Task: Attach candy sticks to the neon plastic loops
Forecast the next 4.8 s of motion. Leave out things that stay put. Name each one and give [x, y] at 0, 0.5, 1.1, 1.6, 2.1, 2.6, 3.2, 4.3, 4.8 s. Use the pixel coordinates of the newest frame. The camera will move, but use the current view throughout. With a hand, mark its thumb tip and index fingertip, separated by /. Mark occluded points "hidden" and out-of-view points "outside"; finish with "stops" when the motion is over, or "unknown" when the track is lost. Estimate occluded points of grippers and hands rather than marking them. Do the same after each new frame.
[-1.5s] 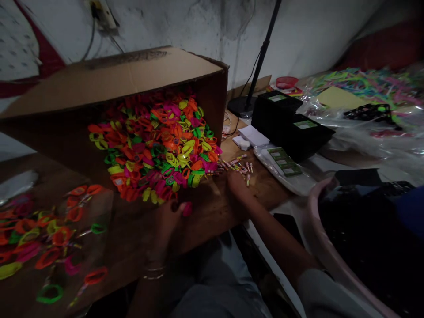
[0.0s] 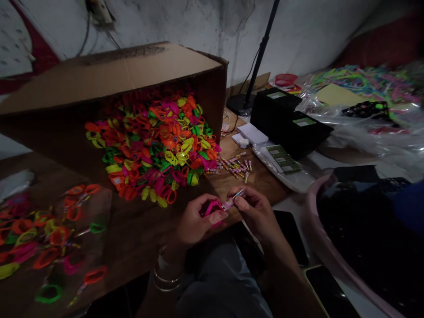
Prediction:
pink plastic loop: [214, 210] [137, 206] [80, 203] stops
orange plastic loop: hidden hidden [181, 173] [195, 178] [192, 202] [195, 201] [191, 201] [192, 201] [133, 214]
wrapped candy stick: hidden hidden [228, 167] [209, 178] [226, 194] [216, 191] [217, 199] [213, 199] hidden
right hand: [234, 197]/[230, 196] [225, 190]/[225, 184] [230, 168]/[233, 167] [208, 178]/[202, 180] [222, 193]/[219, 191] [213, 190]/[216, 191] [217, 202]/[216, 197] [211, 201]/[209, 199] [241, 173]/[240, 168]

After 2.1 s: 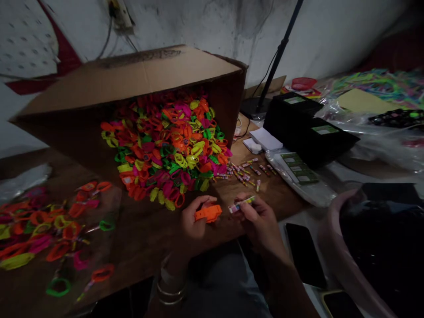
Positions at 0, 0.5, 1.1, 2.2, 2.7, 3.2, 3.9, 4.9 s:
orange plastic loop: [209, 213] [214, 214] [210, 213] [209, 214] [160, 221] [88, 233] stops
yellow plastic loop: hidden hidden hidden hidden hidden [204, 177] [202, 200] [215, 219]
wrapped candy stick: [241, 204] [231, 200] [232, 209] [227, 208] hidden hidden hidden hidden
wrapped candy stick: hidden hidden hidden hidden hidden [247, 164] [226, 199] [240, 214]
left hand: [210, 212]/[215, 200] [225, 217]/[219, 192] [223, 218]/[221, 205] [221, 212]/[218, 211] unknown
right hand: [237, 203]/[233, 200] [228, 199]/[230, 199] [233, 213]/[232, 207] [225, 210]/[223, 207] [253, 180]/[252, 174] [240, 171]/[240, 166] [224, 200]/[227, 194] [242, 214]/[234, 209]

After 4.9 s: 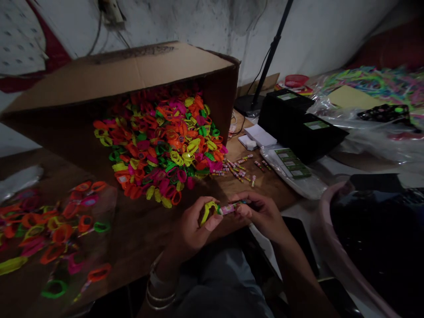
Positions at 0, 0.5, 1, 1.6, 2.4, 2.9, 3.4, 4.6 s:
yellow plastic loop: [209, 211] [192, 213] [85, 205] stops
green plastic loop: [219, 210] [219, 210] [219, 210] [209, 203] [212, 217] [182, 209] [79, 220] [79, 220]
pink plastic loop: hidden hidden hidden hidden hidden hidden [175, 190] [212, 217]
wrapped candy stick: [234, 208] [210, 205] hidden hidden hidden hidden hidden hidden
wrapped candy stick: hidden hidden [251, 179] [226, 203] [227, 215] [199, 201] hidden hidden
left hand: [220, 215]/[220, 206] [192, 205]/[191, 207] [193, 201]/[190, 204] [212, 202]/[211, 194] [225, 223]/[218, 219] [189, 204]/[186, 208] [180, 188]/[177, 189] [221, 210]/[225, 204]
right hand: [236, 207]/[228, 203] [217, 203]/[217, 197] [244, 182]/[244, 180] [223, 210]/[217, 204] [231, 217]/[219, 215] [224, 210]/[219, 189] [235, 177]/[231, 174] [223, 219]/[212, 219]

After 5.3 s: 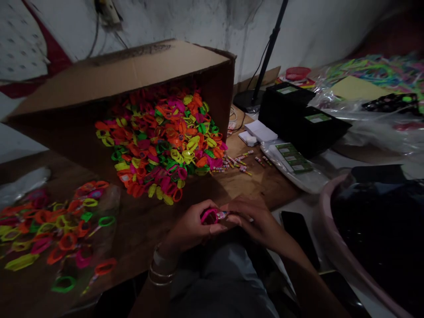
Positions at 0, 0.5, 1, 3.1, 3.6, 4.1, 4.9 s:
pink plastic loop: [210, 216] [194, 218] hidden hidden hidden hidden hidden
green plastic loop: hidden hidden hidden hidden [194, 179] [185, 198] [195, 207]
wrapped candy stick: hidden hidden hidden hidden [234, 174] [208, 198] [217, 202]
left hand: [226, 228]/[219, 218] [195, 211]/[194, 218] [183, 173]/[181, 173] unknown
right hand: [229, 217]/[220, 213] [209, 213]/[202, 206] [240, 173]/[238, 172] [234, 166]/[236, 164] [226, 175]/[230, 175] [203, 201]/[206, 198] [213, 206]/[213, 200]

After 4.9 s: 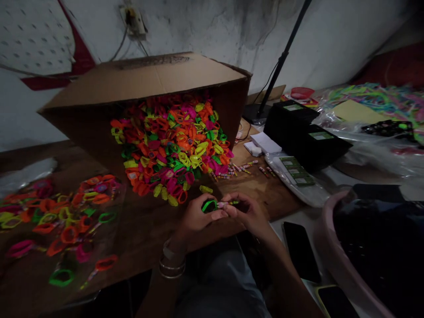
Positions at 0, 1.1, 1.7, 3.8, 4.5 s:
green plastic loop: [210, 206] [87, 197] [87, 197] hidden hidden
yellow plastic loop: [206, 189] [206, 189] [207, 194] [115, 194] [115, 194]
wrapped candy stick: hidden hidden hidden [245, 180] [234, 206]
left hand: [226, 213]/[218, 206] [202, 192]/[206, 185] [212, 195]/[210, 185] unknown

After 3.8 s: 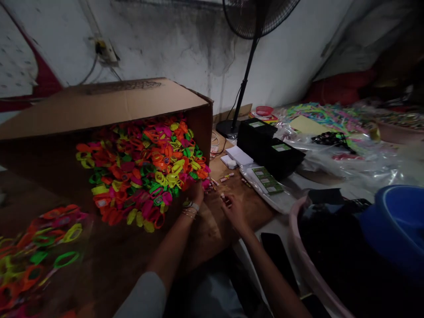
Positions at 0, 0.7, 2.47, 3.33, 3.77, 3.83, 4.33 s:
pink plastic loop: hidden [176, 253] outside stops
pink plastic loop: hidden hidden hidden [190, 199] [194, 226] [193, 226] [191, 229]
wrapped candy stick: [223, 197] [205, 232] hidden hidden hidden hidden hidden
wrapped candy stick: hidden hidden hidden [198, 208] [209, 224] [210, 226] [208, 221]
right hand: [221, 199]/[220, 195] [205, 243]/[196, 238] [221, 180]/[223, 178] [191, 205]/[189, 198] [205, 223]/[190, 227] [206, 223]/[191, 222] [214, 225]/[205, 217]

